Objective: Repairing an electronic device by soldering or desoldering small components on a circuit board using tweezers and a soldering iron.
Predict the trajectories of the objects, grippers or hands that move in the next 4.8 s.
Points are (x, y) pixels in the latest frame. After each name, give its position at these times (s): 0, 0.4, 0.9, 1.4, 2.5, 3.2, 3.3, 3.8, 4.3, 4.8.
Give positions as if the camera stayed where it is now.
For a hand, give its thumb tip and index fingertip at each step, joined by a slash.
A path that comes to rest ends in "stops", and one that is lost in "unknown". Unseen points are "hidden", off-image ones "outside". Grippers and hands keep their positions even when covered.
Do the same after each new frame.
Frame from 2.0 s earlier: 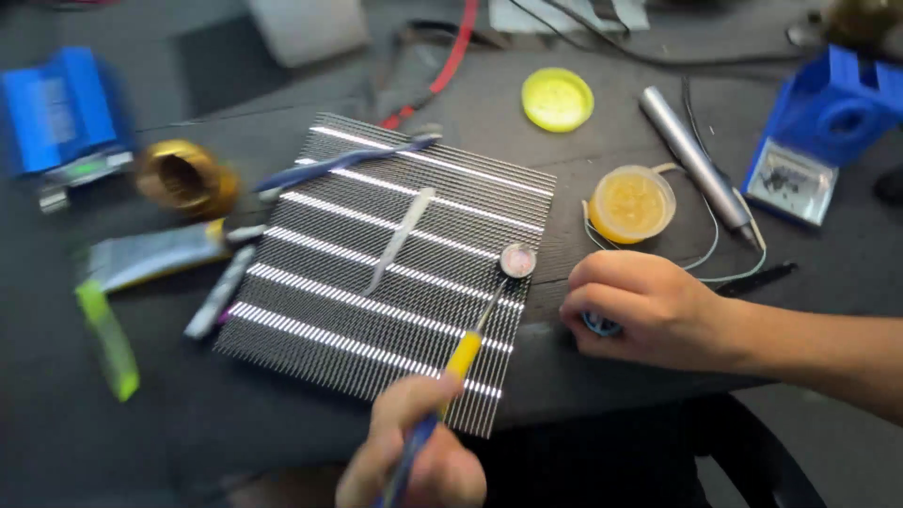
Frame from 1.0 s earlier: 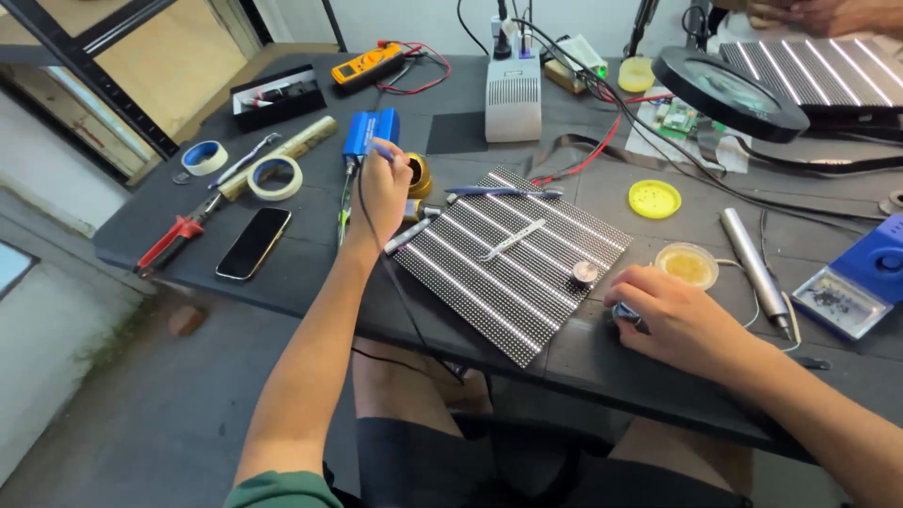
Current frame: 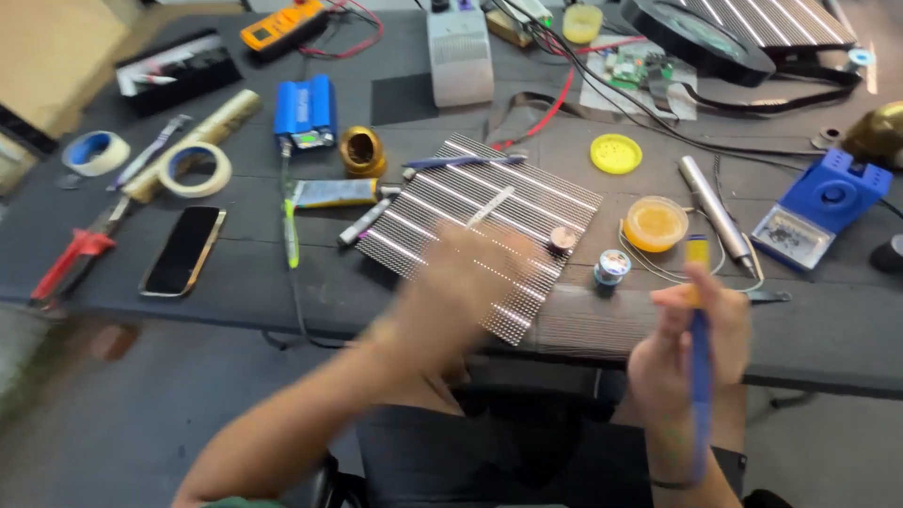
soldering iron with yellow and blue handle: (697, 265) (689, 220) (627, 264) (609, 268) (592, 288) (592, 280) (592, 286) (590, 291) stops
silver curved tweezers: (487, 209) (500, 209) (556, 201) (537, 217) (532, 241) (528, 243) stops
left hand: (517, 255)/(521, 245) (493, 214)/(496, 196) (563, 183)/(571, 183) (552, 183)/(559, 191) (553, 209)/(551, 200) (558, 211)/(557, 204) stops
right hand: (671, 302)/(690, 267) (669, 248)/(663, 235) (629, 291)/(616, 289) (636, 295)/(608, 305) (584, 304)/(581, 297) (594, 290)/(580, 294) (594, 296)/(580, 300) (591, 300)/(578, 307) stops

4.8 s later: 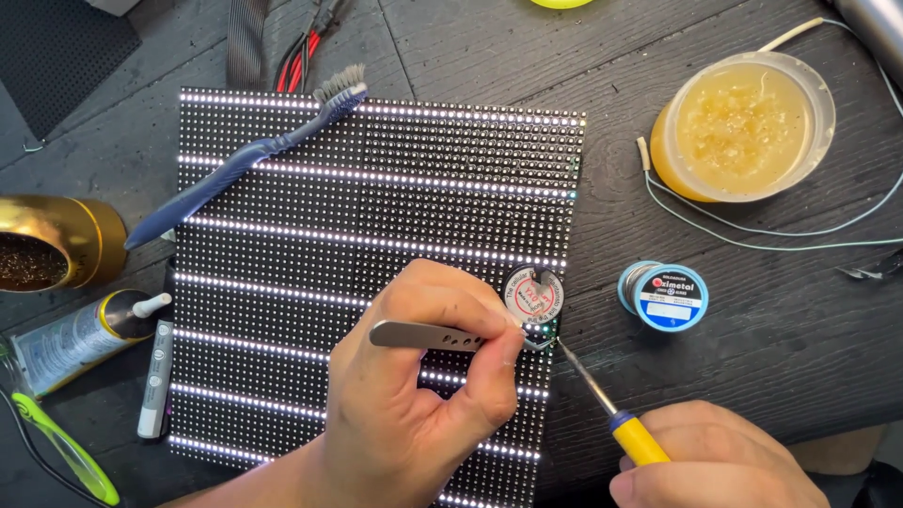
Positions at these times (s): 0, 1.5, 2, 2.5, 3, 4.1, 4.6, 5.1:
left hand: (510, 332)/(501, 330) (522, 335)/(511, 320) stops

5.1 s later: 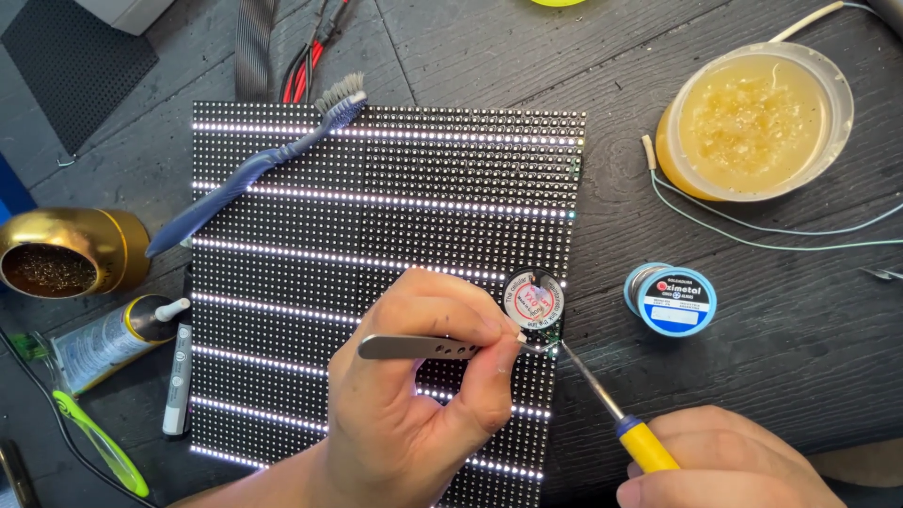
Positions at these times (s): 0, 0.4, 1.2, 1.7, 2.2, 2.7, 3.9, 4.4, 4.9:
soldering iron with yellow and blue handle: (646, 447) (643, 446) (641, 446) (646, 443) (649, 444) (649, 445) (653, 447) (663, 452) (717, 485)
silver curved tweezers: (450, 349) (451, 348) (452, 348) (452, 348) (454, 348) (455, 348) (449, 348) (450, 351) (446, 428)
left hand: (510, 343)/(493, 336) (511, 342)/(493, 336) (512, 342)/(495, 337) (510, 343)/(493, 337) (512, 343)/(495, 337) (509, 344)/(493, 337) (505, 342)/(488, 337) (507, 346)/(489, 337) (498, 424)/(491, 400)
right hand: outside/(624, 497) outside/(620, 495) outside/(618, 493) outside/(624, 491) outside/(628, 492) outside/(627, 492) outside/(632, 492) outside/(652, 501) outside

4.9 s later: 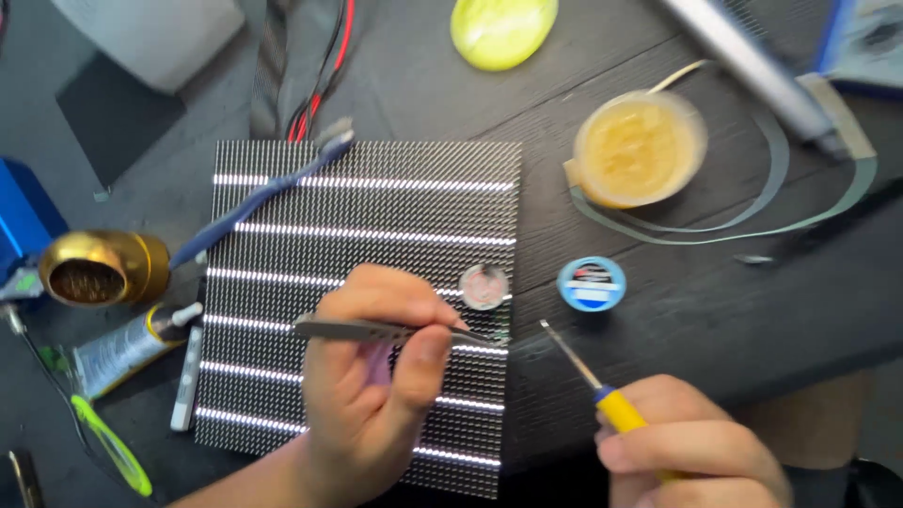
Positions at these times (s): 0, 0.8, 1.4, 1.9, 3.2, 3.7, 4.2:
soldering iron with yellow and blue handle: (621, 413) (741, 446) (734, 447) (708, 437) (577, 406) (586, 406) outside
silver curved tweezers: (399, 333) (679, 111) (652, 107) (590, 138) (434, 321) (419, 327) outside
left hand: (434, 331)/(429, 315) (703, 134)/(704, 113) (686, 135)/(681, 113) (639, 160)/(623, 145) (471, 315)/(454, 312) (456, 318)/(438, 319) outside
right hand: (639, 480)/(641, 484) outside outside outside (603, 476)/(564, 445) (605, 480)/(574, 442) outside

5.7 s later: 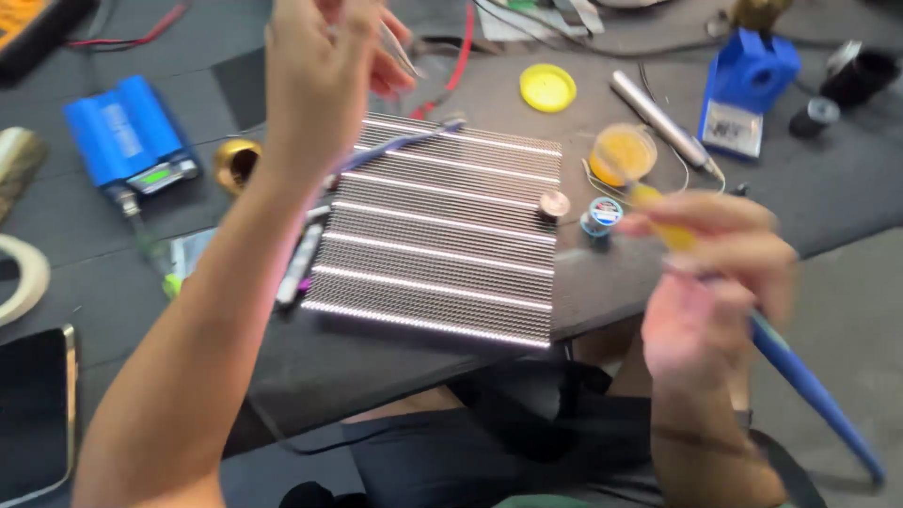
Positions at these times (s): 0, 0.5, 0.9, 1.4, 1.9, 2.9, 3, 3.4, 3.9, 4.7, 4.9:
soldering iron with yellow and blue handle: (663, 223) (654, 216) (617, 266) (601, 326) (600, 333) (597, 351) (595, 366) (594, 368) (597, 351) (598, 350) (598, 340)
silver curved tweezers: (391, 44) (561, 167) (546, 172) (546, 176) stops
left hand: outside/(378, 19) (574, 179)/(578, 172) (560, 181)/(561, 166) (563, 184)/(562, 172) stops
right hand: (708, 275)/(675, 266) (713, 259)/(675, 259) (627, 287)/(610, 290) (602, 355)/(608, 347) (586, 360)/(632, 348) (612, 384)/(592, 375) (598, 392)/(597, 396) (609, 407)/(585, 394) (585, 377)/(624, 366) (585, 372)/(624, 366) (602, 371)/(604, 358)

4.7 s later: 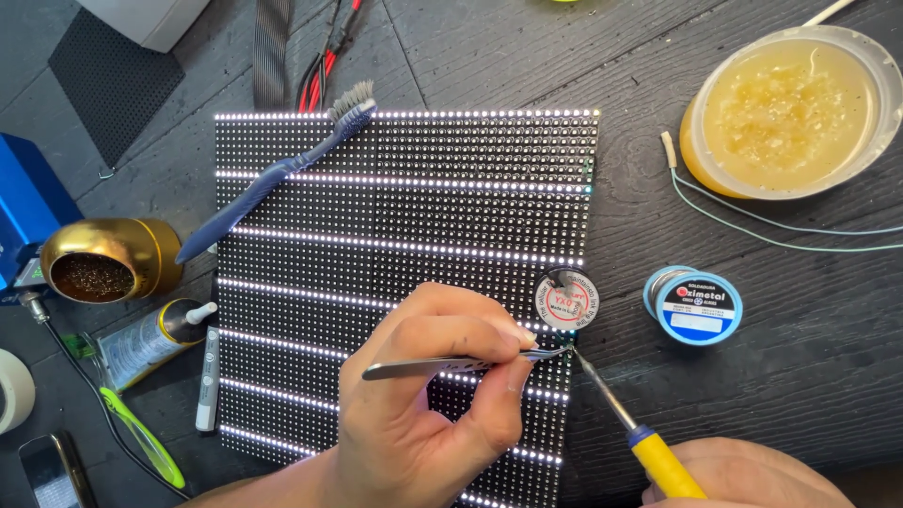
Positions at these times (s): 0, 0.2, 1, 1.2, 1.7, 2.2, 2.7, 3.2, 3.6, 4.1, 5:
right hand: (633, 504)/outside outside (642, 502)/outside (642, 501)/outside (649, 501)/outside (649, 500)/outside (645, 501)/outside (638, 500)/outside (634, 501)/outside (644, 499)/outside (650, 501)/outside

